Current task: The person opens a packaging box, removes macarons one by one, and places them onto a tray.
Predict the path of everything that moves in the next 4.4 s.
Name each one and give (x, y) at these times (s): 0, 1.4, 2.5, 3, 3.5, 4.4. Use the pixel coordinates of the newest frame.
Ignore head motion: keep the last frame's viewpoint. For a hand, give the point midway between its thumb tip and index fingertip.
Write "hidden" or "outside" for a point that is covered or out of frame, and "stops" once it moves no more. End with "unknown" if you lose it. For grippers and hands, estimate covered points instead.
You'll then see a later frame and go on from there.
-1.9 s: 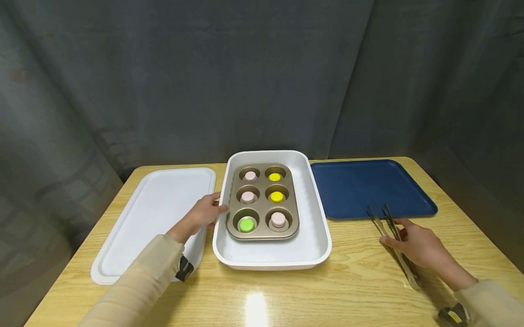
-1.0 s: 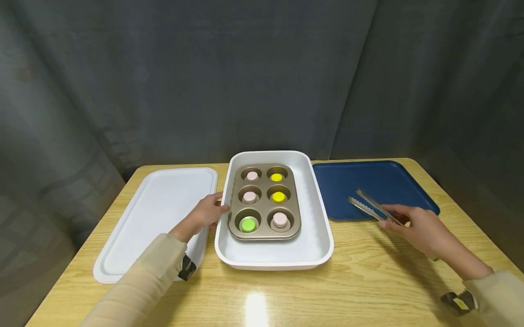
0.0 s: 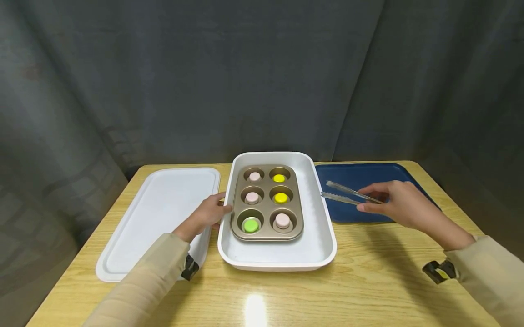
metal tongs: (358, 197) (313, 212) (307, 214) (307, 213) (315, 205) (353, 183)
pink macaron: (282, 221) (282, 221) (282, 220) (283, 219) (288, 209) (326, 181)
right hand: (363, 203) (316, 215) (309, 218) (311, 217) (320, 209) (360, 186)

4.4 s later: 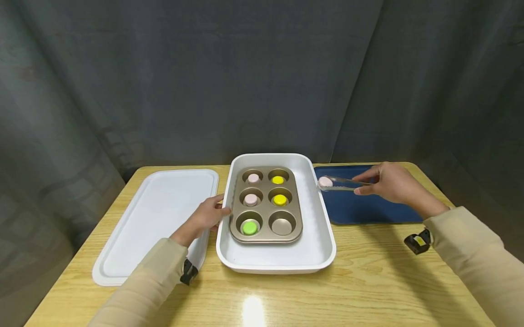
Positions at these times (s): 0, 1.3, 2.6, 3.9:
metal tongs: (352, 184) (354, 179) (358, 176) (301, 191)
right hand: (359, 188) (362, 182) (364, 179) (307, 193)

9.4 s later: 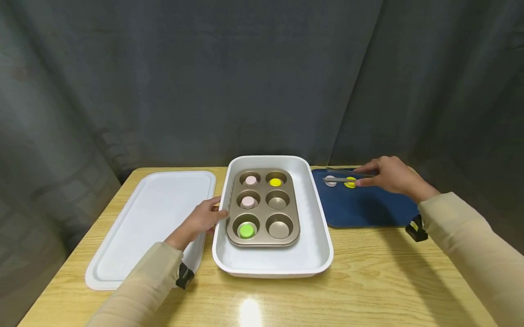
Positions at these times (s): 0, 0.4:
metal tongs: (354, 176) (326, 176)
right hand: (360, 179) (333, 179)

